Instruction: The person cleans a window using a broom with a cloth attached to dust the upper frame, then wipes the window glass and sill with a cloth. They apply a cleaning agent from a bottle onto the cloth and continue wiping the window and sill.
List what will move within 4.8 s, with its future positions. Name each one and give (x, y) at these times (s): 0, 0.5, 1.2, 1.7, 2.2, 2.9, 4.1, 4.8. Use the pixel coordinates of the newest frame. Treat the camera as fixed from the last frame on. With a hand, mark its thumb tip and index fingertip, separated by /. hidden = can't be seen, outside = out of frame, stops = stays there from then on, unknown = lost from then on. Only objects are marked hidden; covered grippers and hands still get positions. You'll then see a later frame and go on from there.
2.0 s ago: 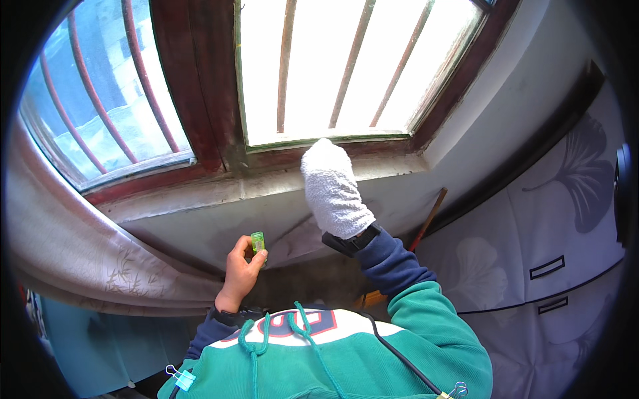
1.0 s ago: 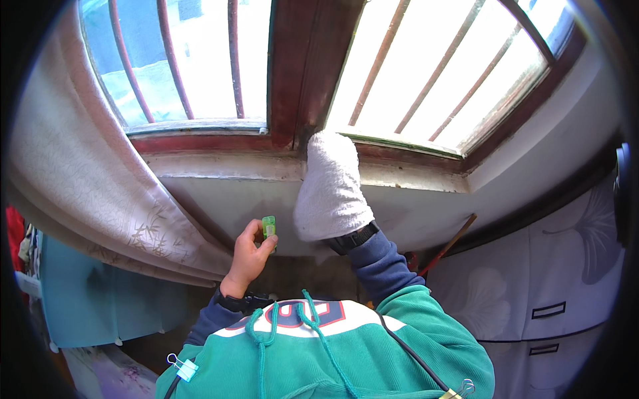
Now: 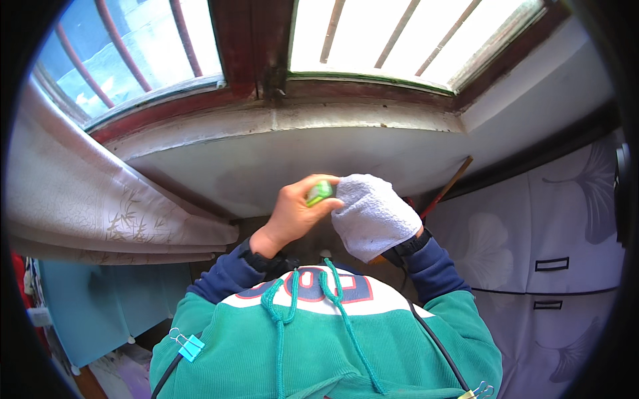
light grey cloth: (371, 214) (368, 202) (356, 149) (295, 144) (297, 143) (343, 135) (389, 136) (425, 193)
green plastic lighter: (318, 194) (341, 179) (271, 184) (267, 181) (268, 180) (272, 185) (277, 187) (373, 179)
left hand: (337, 202)/(331, 193) (355, 178)/(347, 169) (287, 179)/(285, 178) (280, 174)/(279, 175) (283, 175)/(281, 176) (289, 180)/(287, 181) (295, 182)/(291, 180) (384, 185)/(380, 176)
right hand: (350, 219)/(348, 206) (378, 200)/(379, 176) (374, 98)/(371, 84) (306, 95)/(304, 90) (309, 85)/(304, 86) (346, 98)/(340, 95) (413, 100)/(412, 97) (467, 175)/(458, 172)

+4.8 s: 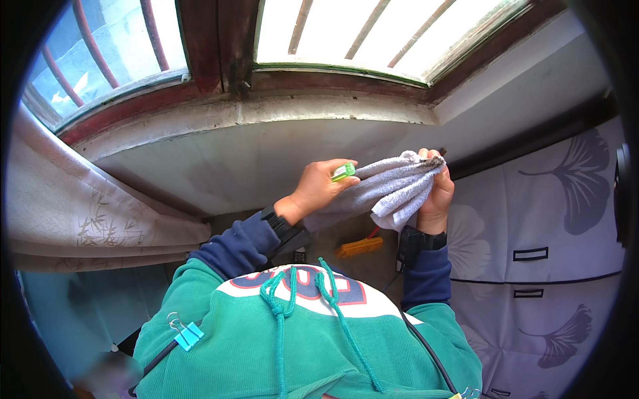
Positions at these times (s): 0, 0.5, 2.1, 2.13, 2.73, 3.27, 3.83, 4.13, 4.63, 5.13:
light grey cloth: (397, 186) (370, 199) (361, 145) (361, 145) (337, 146) (275, 143) (266, 150) (271, 136) (291, 158) (342, 179)
green plastic lighter: (343, 173) (382, 159) (249, 171) (246, 172) (242, 175) (234, 174) (209, 181) (225, 180) (244, 176) (322, 158)
left hand: (354, 179)/(350, 169) (397, 173)/(395, 175) (270, 170)/(274, 171) (267, 172)/(270, 173) (261, 175)/(265, 177) (252, 172)/(255, 173) (228, 177)/(231, 178) (242, 177)/(245, 179) (266, 177)/(262, 170) (340, 165)/(337, 166)
right hand: (441, 167)/(432, 164) (383, 193)/(382, 165) (389, 84)/(389, 81) (386, 83)/(386, 80) (370, 81)/(370, 79) (267, 77)/(271, 79) (264, 79)/(267, 79) (270, 74)/(263, 71) (306, 104)/(293, 95) (363, 145)/(362, 139)

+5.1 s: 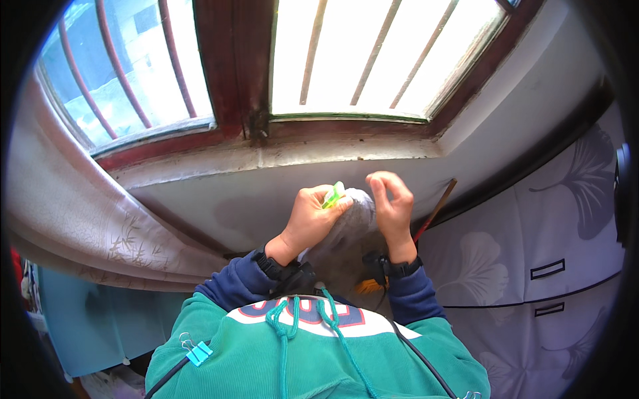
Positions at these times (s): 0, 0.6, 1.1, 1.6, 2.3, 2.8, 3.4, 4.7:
light grey cloth: (351, 214) (400, 188) (366, 158) (372, 170) (335, 162) (279, 174) (371, 207) (405, 175)
green plastic lighter: (332, 197) (317, 192) (310, 203) (298, 205) (271, 210) (245, 213) (261, 208) (266, 214)
left hand: (348, 202)/(346, 203) (338, 192)/(341, 195) (328, 205)/(330, 208) (316, 206)/(318, 209) (287, 208)/(289, 210) (262, 210)/(264, 212) (279, 205)/(281, 208) (282, 211)/(284, 213)
right hand: (369, 183)/(368, 177) (422, 136)/(429, 128) (377, 124)/(379, 130) (382, 125)/(384, 125) (348, 118)/(350, 123) (278, 128)/(276, 125) (397, 172)/(399, 167) (414, 150)/(418, 148)

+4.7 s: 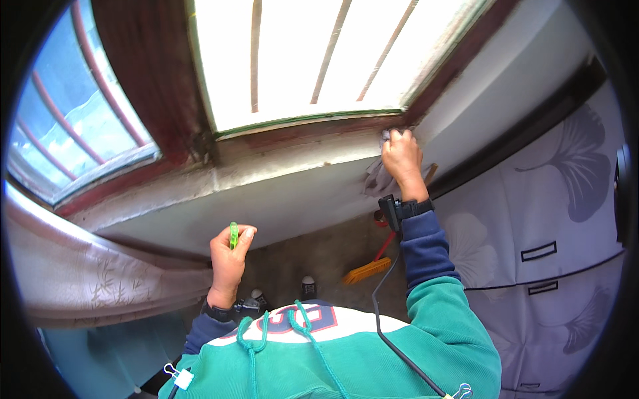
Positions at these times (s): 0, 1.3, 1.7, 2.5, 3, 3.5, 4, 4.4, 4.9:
light grey cloth: (380, 170) (177, 252) (129, 239) (327, 217) (304, 197) (254, 196) (287, 269) (337, 254) (340, 247)
green plastic lighter: (234, 235) (125, 281) (120, 307) (146, 269) (152, 265) (153, 261) (215, 218) (370, 142) (365, 145)
left hand: (249, 230)/(252, 231) (135, 267)/(140, 265) (127, 291)/(131, 288) (160, 256)/(164, 255) (167, 252)/(170, 251) (169, 248)/(172, 246) (227, 223)/(210, 214) (366, 149)/(358, 137) (315, 190)/(307, 187)
right hand: (388, 142)/(393, 140) (170, 223)/(154, 215) (117, 218)/(108, 215) (330, 177)/(326, 164) (333, 138)/(326, 133) (246, 167)/(248, 164) (281, 242)/(278, 235) (337, 239)/(334, 232) (346, 221)/(339, 218)

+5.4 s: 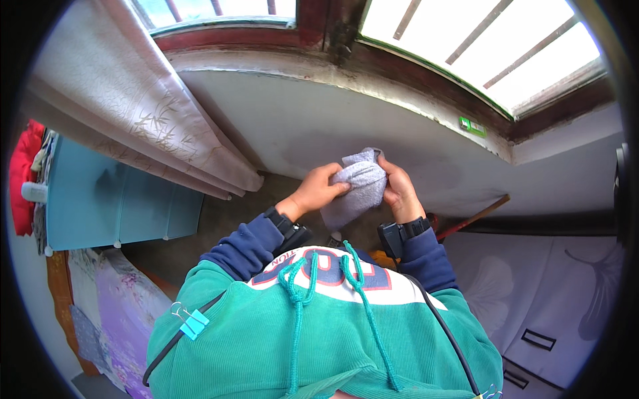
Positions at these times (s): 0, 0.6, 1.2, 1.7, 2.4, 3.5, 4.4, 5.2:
light grey cloth: (357, 186) (312, 171) (285, 62) (279, 54) (268, 62) (201, 77) (191, 74) (173, 82)
left hand: (350, 185)/(346, 175) (288, 108)/(276, 105) (280, 49)/(282, 40) (264, 34)/(257, 41) (270, 36)/(266, 47) (185, 50)/(186, 54) (196, 40)/(209, 30) (191, 42)/(201, 33)
right hand: (380, 155)/(367, 156) (316, 164)/(327, 132) (282, 58)/(298, 31) (270, 39)/(285, 40) (272, 41)/(280, 45) (206, 57)/(213, 37) (252, 72)/(256, 68) (255, 76)/(256, 77)

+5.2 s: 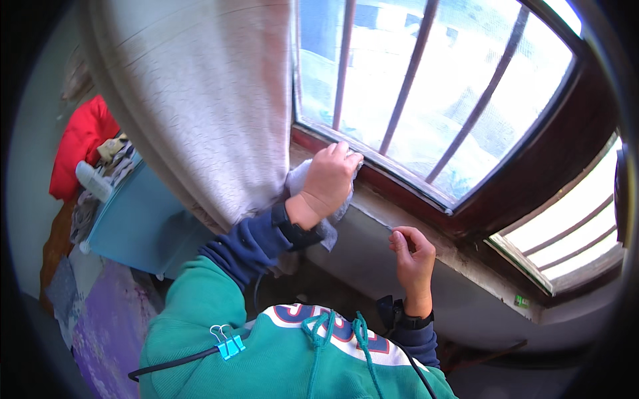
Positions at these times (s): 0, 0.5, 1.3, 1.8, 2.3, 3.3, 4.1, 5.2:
light grey cloth: (315, 195) (284, 170) (321, 205) (284, 179) (334, 210) (368, 250) (375, 234) (288, 158)
left hand: (347, 164)/(359, 159) (285, 135)/(293, 124) (352, 165)/(359, 159) (334, 152)/(334, 148) (337, 174)/(347, 169) (373, 217)/(374, 205) (436, 211)/(438, 205) (292, 127)/(289, 123)
right hand: (397, 234)/(395, 233) (401, 236)/(399, 238) (386, 239)/(384, 239) (384, 242)/(383, 242) (403, 244)/(401, 243) (395, 230)/(399, 220) (421, 258)/(420, 256) (417, 253)/(415, 252)

